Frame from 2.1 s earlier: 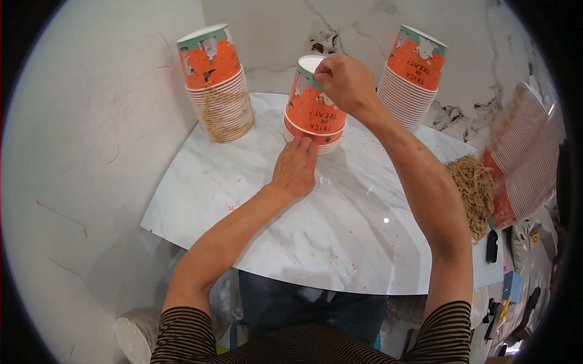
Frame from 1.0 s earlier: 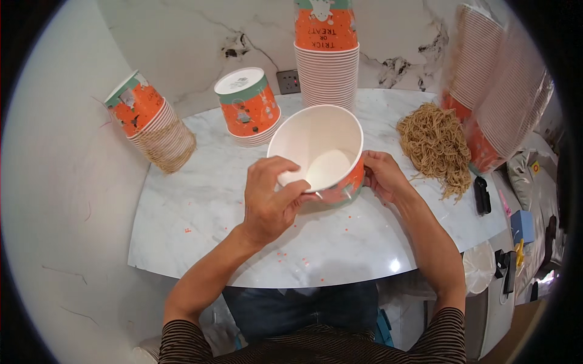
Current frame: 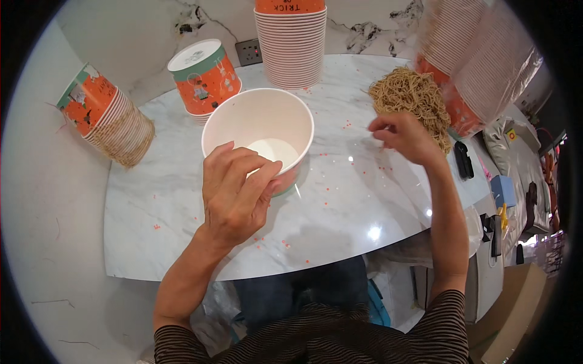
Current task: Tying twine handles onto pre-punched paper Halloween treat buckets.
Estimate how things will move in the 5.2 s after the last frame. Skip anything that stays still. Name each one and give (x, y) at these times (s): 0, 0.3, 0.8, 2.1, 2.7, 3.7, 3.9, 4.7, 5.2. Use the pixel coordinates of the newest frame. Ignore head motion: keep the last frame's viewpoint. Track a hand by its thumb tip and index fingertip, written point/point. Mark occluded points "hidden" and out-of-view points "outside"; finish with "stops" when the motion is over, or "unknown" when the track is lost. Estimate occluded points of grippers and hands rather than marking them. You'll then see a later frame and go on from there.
strand of jute twine: hidden hidden (384, 142) (371, 147) (367, 156) (395, 155) (378, 183) (359, 191) (352, 190)
left hand: (274, 181)/(276, 165) (276, 182)/(280, 168) (284, 184)/(287, 172) (356, 165)/(351, 171) (350, 173)/(344, 170) (364, 185)/(359, 190) (330, 228)/(325, 233) (304, 217)/(303, 221) (279, 213)/(279, 221)
right hand: (373, 138)/(370, 133) (394, 148)/(392, 139) (378, 141)/(381, 137) (394, 132)/(387, 114) (384, 144)/(381, 140) (397, 125)/(393, 114) (405, 125)/(398, 115) (315, 212)/(311, 210) (321, 200)/(320, 201)

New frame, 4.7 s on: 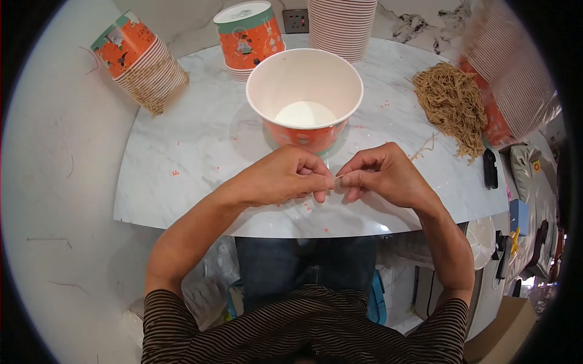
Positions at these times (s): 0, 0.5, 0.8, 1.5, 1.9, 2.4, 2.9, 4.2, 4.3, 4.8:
orange Halloween paper bucket: (305, 101) (305, 101) (305, 101) (305, 101) (306, 100) (291, 103) (294, 102) (300, 102) (296, 106) (293, 106)
strand of jute twine: (392, 168) (385, 166) (393, 172) (400, 175) (407, 168) (407, 171) (405, 174) (408, 171) (408, 170) (407, 163)
left hand: (333, 183)/(331, 188) (308, 175)/(305, 184) (314, 182)/(310, 188) (316, 186)/(310, 192) (311, 133)/(313, 102) (312, 138)/(315, 114) (315, 140)/(318, 111) (313, 120)/(325, 111) (318, 119)/(329, 113) (322, 119)/(321, 121)
right hand: (344, 181)/(340, 179) (352, 171)/(349, 172) (333, 212)/(332, 168) (336, 186)/(334, 179) (346, 163)/(346, 159) (342, 146)/(344, 142) (341, 141)/(344, 141) (340, 138)/(341, 134) stops

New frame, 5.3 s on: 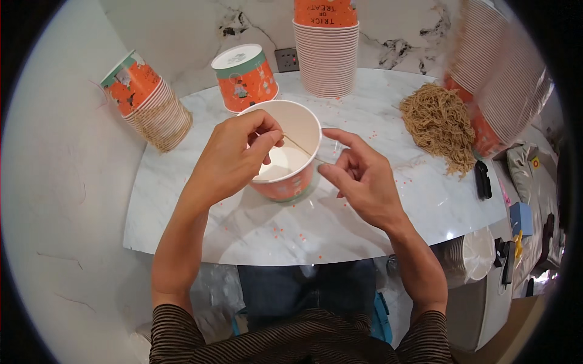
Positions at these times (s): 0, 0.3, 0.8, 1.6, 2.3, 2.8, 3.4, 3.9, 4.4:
orange Halloween paper bucket: (281, 151) (281, 151) (281, 151) (281, 151) (281, 151) (281, 151) (281, 151) (305, 157) (297, 157)
strand of jute twine: (351, 173) (369, 168) (369, 173) (375, 175) (354, 181) (361, 180) (368, 194) (369, 195) (371, 199)
left hand: (277, 137)/(278, 141) (288, 132)/(290, 133) (301, 149)/(295, 146) (300, 125)/(303, 130) (351, 170)/(346, 172) (344, 156)/(340, 164) (353, 156)/(346, 164) (346, 149)/(342, 151) (354, 184)/(366, 161)
right hand: (323, 169)/(326, 139) (307, 154)/(305, 154) (312, 153)/(310, 149) (320, 160)/(318, 149) (367, 156)/(364, 152) (377, 163)/(370, 160) (349, 171)/(345, 165) (356, 172)/(353, 173) (370, 181)/(370, 184)

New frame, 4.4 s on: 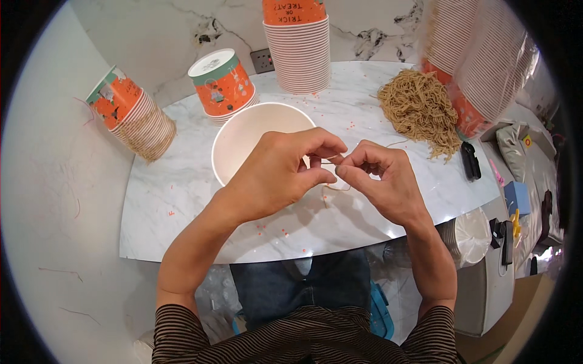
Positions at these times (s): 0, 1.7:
orange Halloween paper bucket: (266, 153) (262, 167)
strand of jute twine: (346, 188) (348, 163)
left hand: (327, 175)/(337, 151) (301, 165)/(301, 163)
right hand: (343, 170)/(345, 174) (310, 172)/(308, 169)

